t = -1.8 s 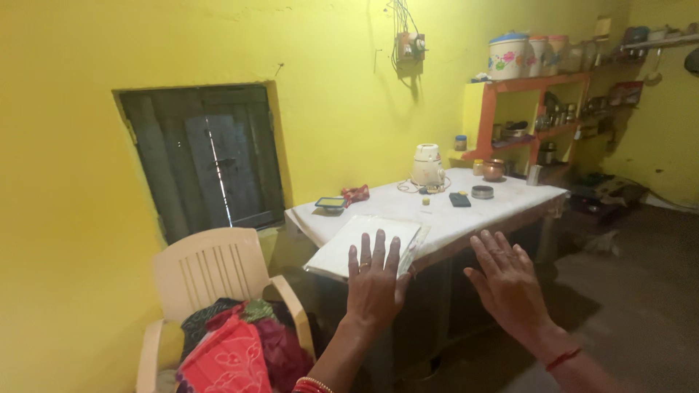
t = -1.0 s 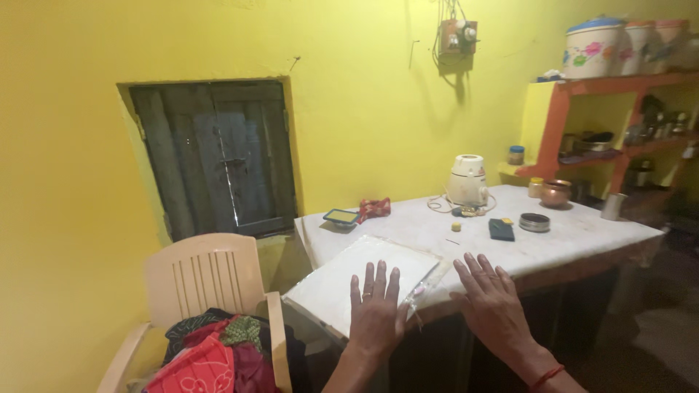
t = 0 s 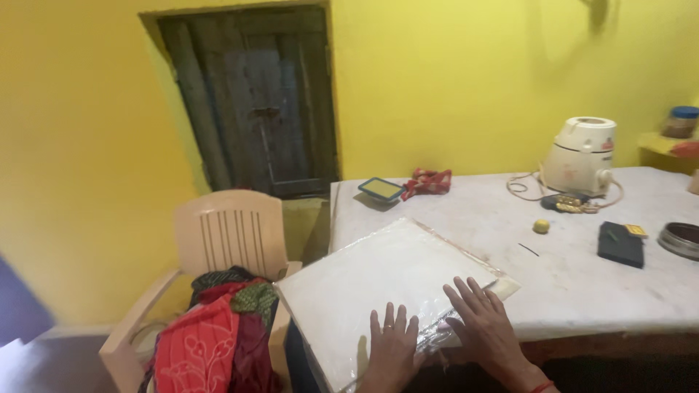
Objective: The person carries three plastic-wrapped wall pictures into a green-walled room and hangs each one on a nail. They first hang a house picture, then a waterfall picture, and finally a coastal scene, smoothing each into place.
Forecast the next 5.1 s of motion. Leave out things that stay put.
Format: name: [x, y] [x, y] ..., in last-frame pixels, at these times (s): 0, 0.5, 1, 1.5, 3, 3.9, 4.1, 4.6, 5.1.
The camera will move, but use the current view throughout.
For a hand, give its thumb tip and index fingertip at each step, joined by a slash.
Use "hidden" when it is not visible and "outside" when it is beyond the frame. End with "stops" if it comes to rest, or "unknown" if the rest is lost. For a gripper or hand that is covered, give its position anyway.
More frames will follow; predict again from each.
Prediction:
plastic-wrapped house and waterfall picture: [382, 293] [390, 292] [397, 267] [390, 278] outside outside outside hidden hidden
left hand: [425, 354]/[413, 317] [391, 340]/[393, 340] [384, 292]/[389, 283] [350, 254]/[353, 249] outside unknown
right hand: [449, 322]/[446, 284] [448, 318]/[438, 286] [438, 295]/[428, 264] [401, 239]/[397, 232] outside unknown

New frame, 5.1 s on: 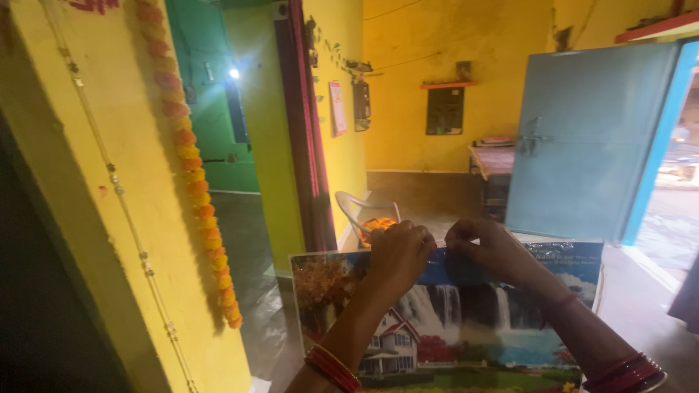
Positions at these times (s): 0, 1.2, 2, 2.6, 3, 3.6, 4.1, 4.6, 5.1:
plastic-wrapped house and waterfall picture: [450, 330] [366, 243] [348, 215] [340, 197] [325, 192] [288, 185] [261, 179] [240, 175] [212, 172]
left hand: [432, 245]/[426, 248] [327, 200]/[319, 186] [317, 184]/[307, 170] [308, 172]/[297, 160] [294, 174]/[283, 163] [258, 171]/[248, 162] [231, 167]/[221, 158] [213, 163]/[203, 155] [184, 158]/[172, 151]
right hand: [453, 243]/[451, 243] [358, 189]/[357, 192] [342, 177]/[337, 176] [328, 161]/[325, 162] [311, 159]/[309, 160] [276, 159]/[274, 159] [247, 155]/[246, 156] [225, 153]/[222, 153] [198, 150]/[196, 151]

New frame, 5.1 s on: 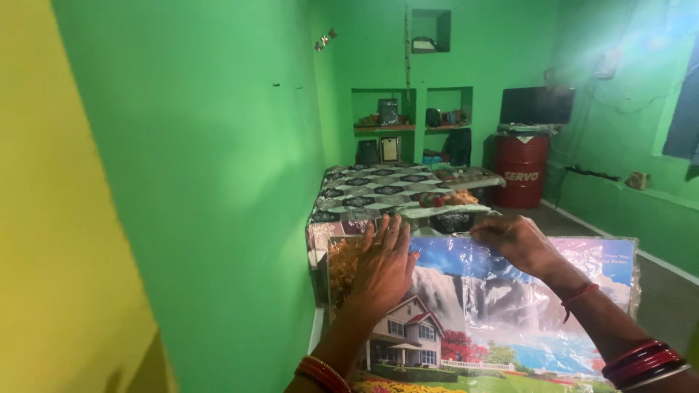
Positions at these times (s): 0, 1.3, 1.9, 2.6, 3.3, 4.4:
plastic-wrapped house and waterfall picture: [481, 325] [421, 229] [398, 201] [359, 166] [275, 126] [273, 125]
left hand: [417, 253]/[403, 223] [385, 192]/[378, 188] [366, 172]/[361, 162] [342, 142]/[339, 142] [262, 98]/[258, 96] [262, 92]/[258, 93]
right hand: [477, 237]/[473, 235] [414, 180]/[408, 180] [391, 166]/[388, 168] [351, 141]/[347, 143] [262, 98]/[258, 98] [259, 93]/[255, 94]

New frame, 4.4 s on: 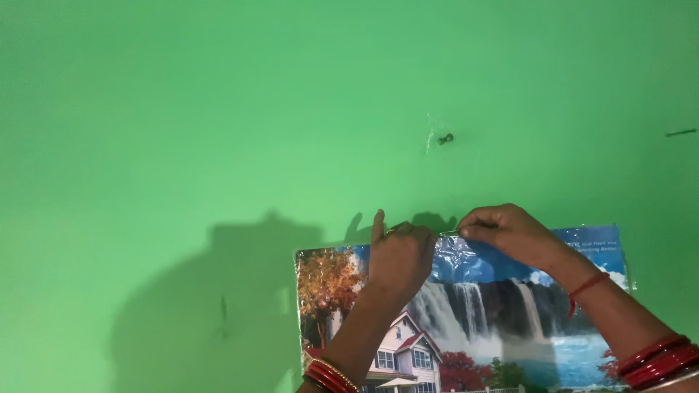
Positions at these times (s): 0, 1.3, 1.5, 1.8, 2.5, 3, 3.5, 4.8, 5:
plastic-wrapped house and waterfall picture: [464, 333] [464, 304] [461, 303] [461, 300] [455, 289] [434, 265] [443, 279] [455, 281] [441, 277]
left hand: [432, 237]/[426, 240] [442, 193]/[435, 199] [445, 193]/[436, 197] [443, 187]/[427, 188] [432, 181]/[423, 185] [430, 155]/[421, 158] [429, 174]/[423, 174] [431, 178]/[425, 177] [434, 171]/[431, 168]
right hand: [464, 233]/[459, 233] [465, 188]/[460, 187] [463, 188]/[460, 185] [458, 183]/[461, 183] [451, 182]/[448, 179] [450, 159]/[445, 155] [450, 174]/[447, 168] [454, 174]/[448, 158] [457, 178]/[454, 161]

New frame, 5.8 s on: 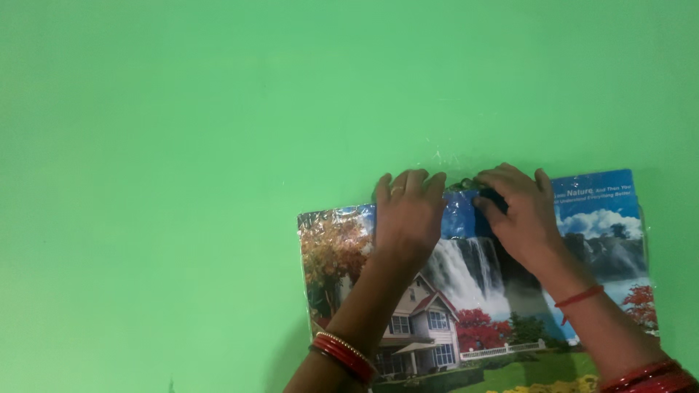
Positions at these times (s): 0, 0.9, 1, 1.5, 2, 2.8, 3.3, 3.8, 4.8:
plastic-wrapped house and waterfall picture: [478, 300] [486, 304] [491, 306] [493, 301] [495, 300] [497, 292] [493, 288] [500, 288] [486, 296]
left hand: [443, 200]/[439, 176] [441, 281]/[431, 238] [442, 312]/[428, 262] [449, 333]/[430, 284] [448, 329]/[428, 277] [432, 307]/[408, 266] [432, 329]/[417, 284] [427, 322]/[411, 278] [430, 299]/[417, 259]
right hand: [479, 201]/[480, 179] [475, 256]/[489, 213] [476, 282]/[488, 236] [484, 307]/[494, 259] [488, 306]/[497, 258] [505, 284]/[525, 241] [499, 311]/[511, 267] [482, 322]/[493, 267] [506, 286]/[525, 246]

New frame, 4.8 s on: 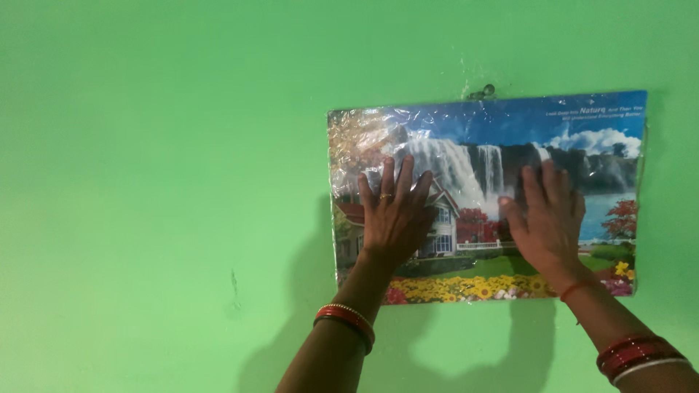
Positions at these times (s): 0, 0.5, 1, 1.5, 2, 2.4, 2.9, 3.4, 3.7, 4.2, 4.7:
plastic-wrapped house and waterfall picture: [484, 202] [483, 205] [497, 211] [497, 211] [497, 211] [497, 211] [497, 211] [497, 211] [497, 211] hidden hidden
left hand: [435, 207]/[428, 172] [416, 196]/[398, 155] [424, 274]/[408, 225] [436, 327]/[399, 261] outside/[428, 376] outside outside unknown
right hand: [504, 201]/[528, 169] [523, 191]/[550, 161] [527, 267]/[554, 229] [531, 328]/[560, 277] outside/[624, 376] outside outside unknown

